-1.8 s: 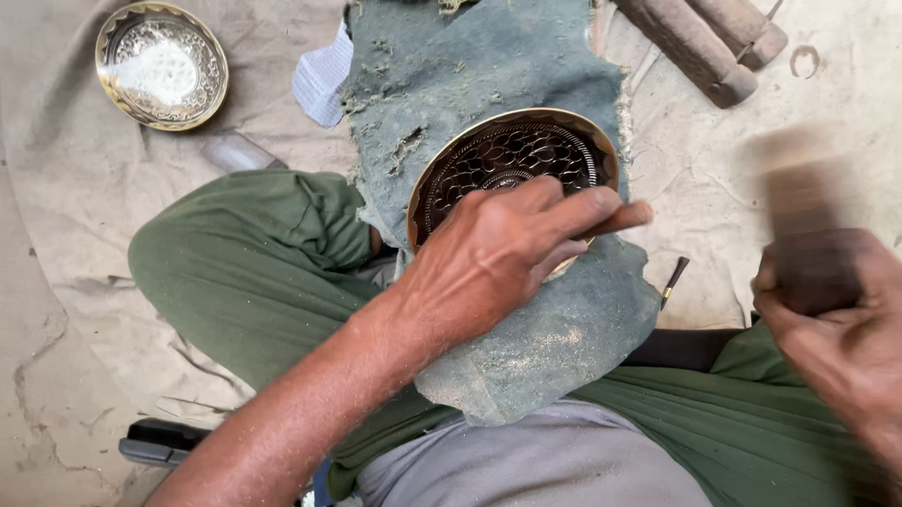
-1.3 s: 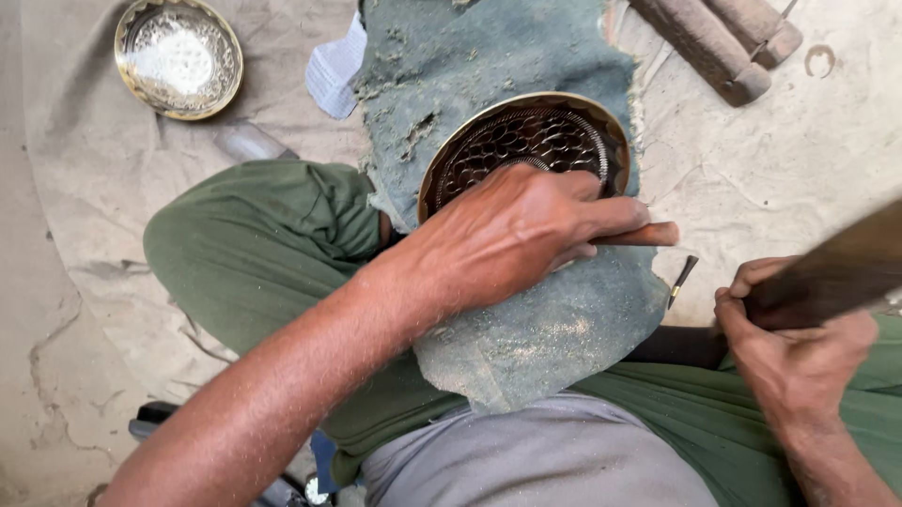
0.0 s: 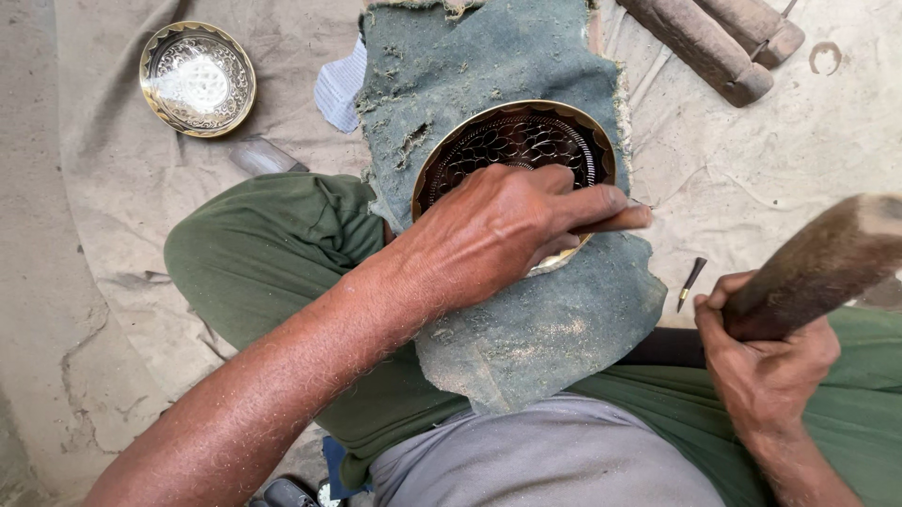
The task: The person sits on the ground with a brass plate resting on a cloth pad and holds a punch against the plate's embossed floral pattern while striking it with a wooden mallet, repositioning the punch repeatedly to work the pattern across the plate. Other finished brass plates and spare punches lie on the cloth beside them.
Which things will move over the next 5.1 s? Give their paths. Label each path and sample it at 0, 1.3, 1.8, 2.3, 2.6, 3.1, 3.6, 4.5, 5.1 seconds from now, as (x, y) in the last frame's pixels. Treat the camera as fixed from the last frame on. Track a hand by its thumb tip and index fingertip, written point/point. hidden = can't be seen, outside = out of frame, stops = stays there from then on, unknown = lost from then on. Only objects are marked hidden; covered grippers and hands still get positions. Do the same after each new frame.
wooden mallet: (815, 268) (697, 194) (802, 256) (799, 304) (741, 277) (691, 274) (751, 189) (606, 160) (599, 165)
rusty brown punch: (615, 220) (541, 203) (604, 237) (604, 234) (611, 241) (614, 264) (584, 208) (479, 209) (447, 228)
left hand: (581, 236)/(618, 200) (545, 234)/(530, 182) (573, 253)/(613, 223) (588, 236)/(605, 218) (597, 244)/(620, 221) (594, 251)/(616, 247) (554, 233)/(575, 189) (506, 230)/(472, 199) (495, 236)/(464, 229)
right hand: (705, 300)/(725, 287) (782, 236)/(787, 200) (704, 301)/(728, 287) (677, 308)/(697, 311) (676, 307)/(695, 301) (674, 309)/(696, 288) (725, 274)/(748, 239) (757, 177)/(718, 103) (745, 199)/(743, 143)

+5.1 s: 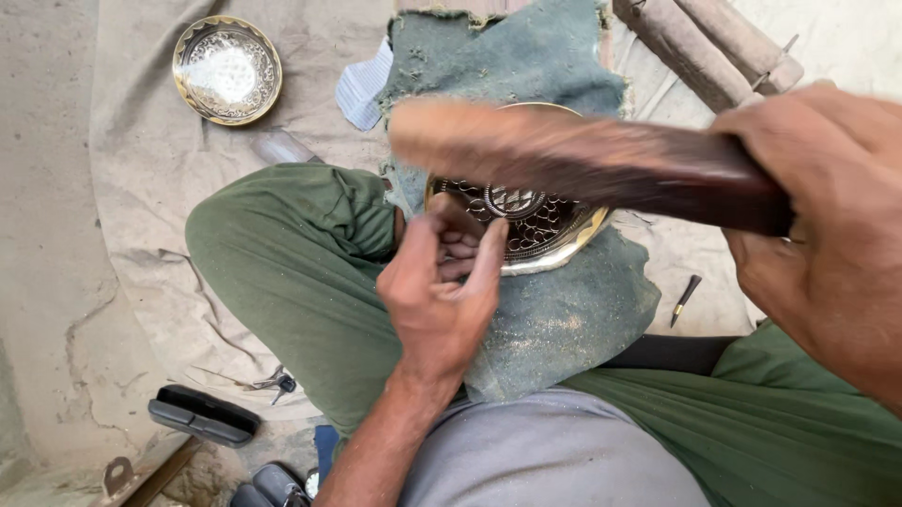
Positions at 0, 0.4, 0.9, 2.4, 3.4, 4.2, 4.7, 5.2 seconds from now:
wooden mallet: (599, 166) (591, 174) (557, 153) (693, 312) (766, 332) (794, 320) (841, 274) (667, 189)
rusty brown punch: (458, 215) (513, 264) (527, 254) (623, 261) (631, 263) (617, 214) (567, 185) (536, 192)
left hand: (501, 226)/(473, 217) (501, 287)/(496, 252) (501, 281)/(503, 247) (618, 256)/(624, 241) (634, 272)/(604, 244) (565, 212)/(627, 193) (554, 217)/(557, 161) (545, 212)/(533, 173)
right hand: (727, 203)/(726, 151) (588, 248)/(624, 210) (597, 213)/(630, 165) (667, 322)/(691, 331) (662, 320)/(676, 330) (708, 317)/(722, 309) (764, 249)/(794, 276) (746, 243)/(758, 214)

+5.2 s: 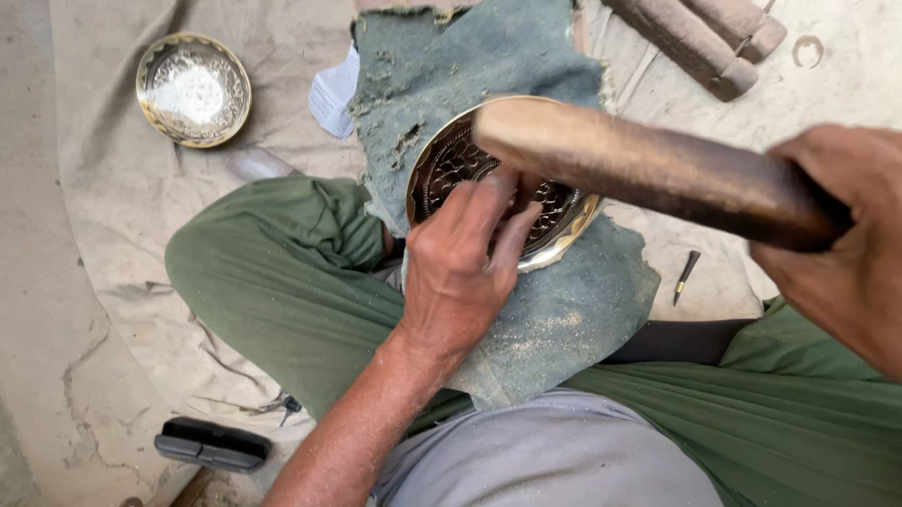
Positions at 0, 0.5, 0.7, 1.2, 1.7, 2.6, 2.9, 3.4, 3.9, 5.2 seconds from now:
wooden mallet: (662, 172) (858, 150) (830, 256) (702, 272) (790, 346) (716, 306) (703, 263) (846, 180) (618, 152) (530, 142)
rusty brown punch: (523, 192) (553, 177) (596, 213) (609, 232) (618, 238) (615, 254) (607, 214) (544, 176) (481, 201) (474, 218)
left hand: (534, 211)/(518, 172) (556, 216)/(559, 163) (558, 225)/(601, 190) (573, 227)/(614, 210) (619, 255)/(588, 230) (618, 264)/(608, 236) (563, 213)/(604, 191) (535, 207)/(530, 165) (508, 207)/(474, 180) (505, 210)/(474, 193)
right hand: (751, 222)/(761, 190) (743, 252)/(765, 238) (710, 306)/(727, 291) (672, 318)/(699, 314) (669, 328)/(705, 317) (661, 308)/(685, 314) (683, 310)/(708, 308) (747, 254)/(774, 206) (743, 229)/(724, 173) (718, 205)/(690, 101)

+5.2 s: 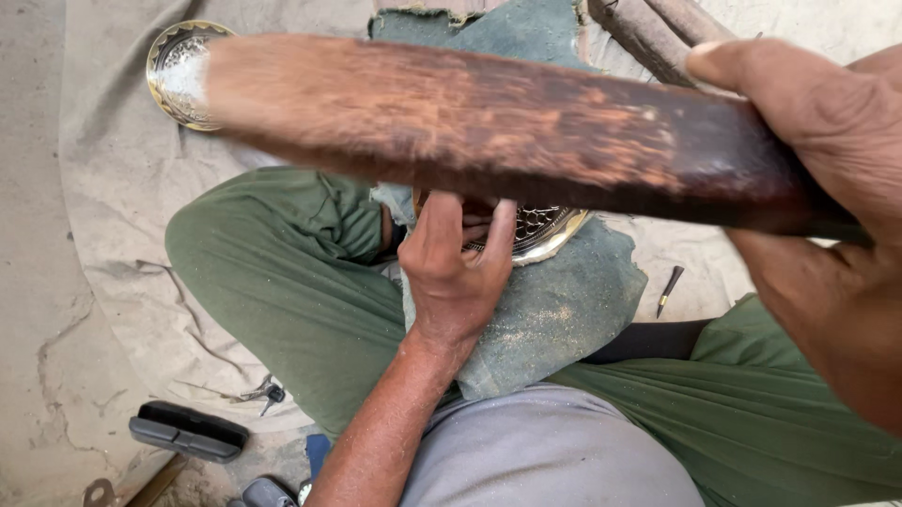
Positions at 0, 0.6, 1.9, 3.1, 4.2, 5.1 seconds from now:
wooden mallet: (536, 134) (782, 345) (795, 385) (728, 221) (667, 352) (762, 262)
rusty brown punch: (475, 208) (392, 218) (504, 288) (521, 305) (526, 318) (626, 211)
left hand: (505, 203)/(477, 184) (438, 228)/(418, 219) (511, 275)/(508, 249) (525, 278)/(530, 255) (527, 308)/(521, 255) (601, 208)/(603, 198)
right hand: (700, 201)/(680, 103) (669, 305)/(710, 306) (626, 303)/(665, 298) (656, 273)/(671, 242) (584, 179)/(586, 134) (672, 344)/(705, 288)

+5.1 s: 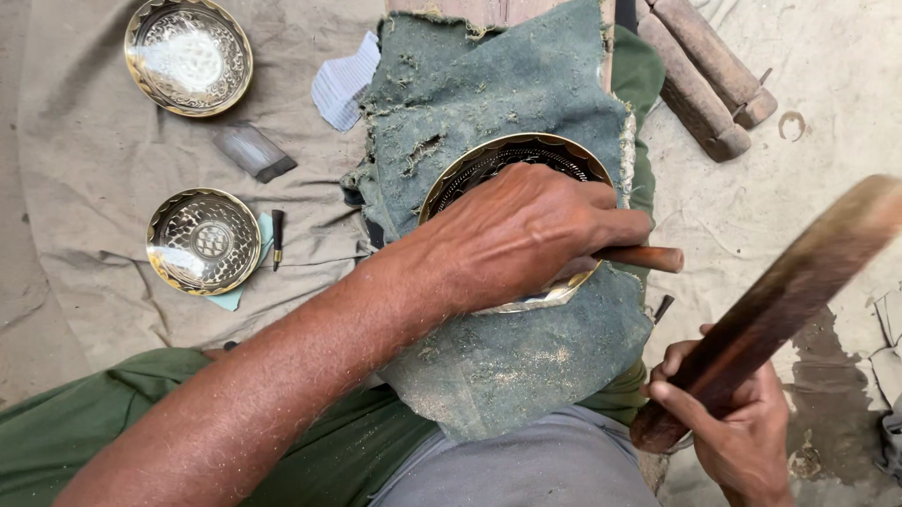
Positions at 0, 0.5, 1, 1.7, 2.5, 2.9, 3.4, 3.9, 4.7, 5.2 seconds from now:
wooden mallet: (768, 313) (718, 343) (699, 350) (813, 218) (789, 187) (801, 209) (690, 276) (710, 326) (692, 224) (752, 180)
rusty brown punch: (641, 256) (649, 278) (645, 284) (560, 201) (601, 218) (611, 224) (605, 267) (594, 273) (540, 194) (536, 194)
left hand: (615, 250)/(617, 239) (650, 278)/(622, 256) (654, 284)/(621, 258) (560, 240)/(559, 174) (565, 249)/(587, 201) (562, 238)/(610, 210) (590, 264)/(592, 252) (571, 264)/(605, 255) (516, 230)/(539, 173) (513, 231)/(533, 180)
right hand: (669, 388)/(706, 332) (656, 397)/(689, 386) (642, 392)/(662, 388) (718, 309)/(739, 287) (802, 250)/(797, 226) (740, 298)/(747, 267) (686, 308)/(700, 296) (661, 338)/(676, 332) (686, 310)/(714, 238) (692, 283)/(708, 233)

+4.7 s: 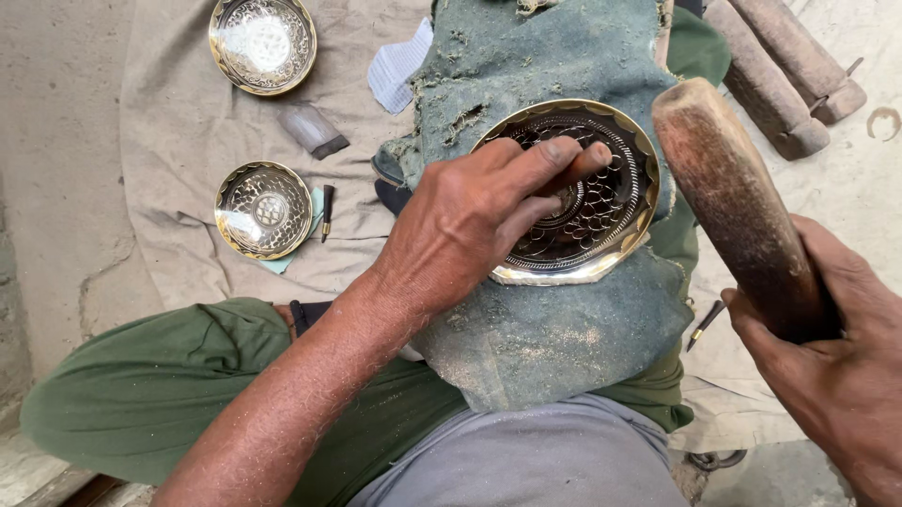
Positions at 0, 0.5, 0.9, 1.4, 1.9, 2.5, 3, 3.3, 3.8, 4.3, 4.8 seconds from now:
wooden mallet: (744, 211) (820, 168) (750, 118) (660, 102) (638, 160) (669, 159) (887, 226) (768, 278) (841, 352) (774, 185) (663, 122)
rusty brown punch: (578, 168) (574, 169) (540, 180) (523, 176) (494, 195) (499, 207) (643, 197) (658, 207) (657, 229) (602, 187) (525, 195)
left hand: (551, 205)/(578, 145) (548, 206)/(572, 153) (536, 214)/(531, 157) (527, 212)/(510, 165) (521, 219)/(489, 180) (529, 225)/(502, 187) (603, 223)/(636, 168) (602, 201)/(661, 181) (612, 216)/(669, 212) (586, 217)/(592, 168) (552, 212)/(525, 188)
right hand: (731, 303)/(768, 227) (741, 276)/(764, 225) (734, 225)/(749, 121) (729, 182)/(714, 90) (724, 179)/(704, 96) (778, 186)/(780, 115) (752, 324)/(796, 298) (749, 362)/(786, 343) (720, 347)/(749, 347) (790, 264)/(824, 206) (757, 187)/(746, 97)

